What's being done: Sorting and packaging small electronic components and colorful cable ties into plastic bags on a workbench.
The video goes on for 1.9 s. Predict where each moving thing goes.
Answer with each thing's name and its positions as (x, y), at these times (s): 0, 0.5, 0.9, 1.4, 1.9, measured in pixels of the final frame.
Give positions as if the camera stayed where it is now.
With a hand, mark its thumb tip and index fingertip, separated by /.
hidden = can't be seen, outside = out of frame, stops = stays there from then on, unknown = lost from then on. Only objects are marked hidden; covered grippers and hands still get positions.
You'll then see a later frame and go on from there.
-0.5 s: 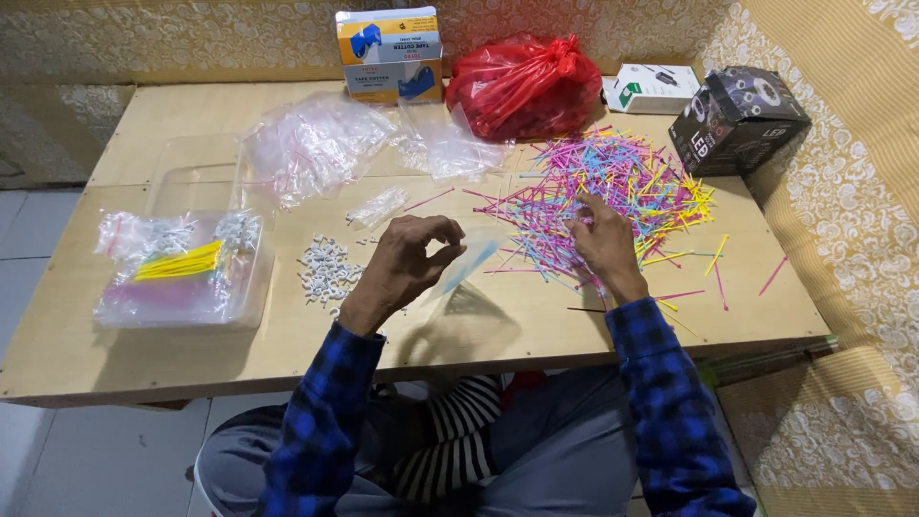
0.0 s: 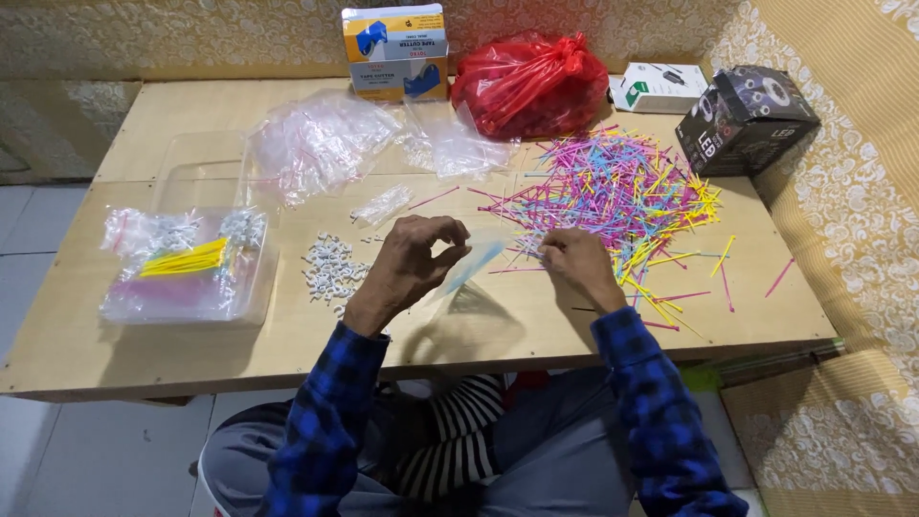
right hand: (543, 252)/(541, 247) (554, 246)/(550, 231) (555, 239)/(548, 225) (558, 236)/(554, 229) (563, 239)/(556, 230)

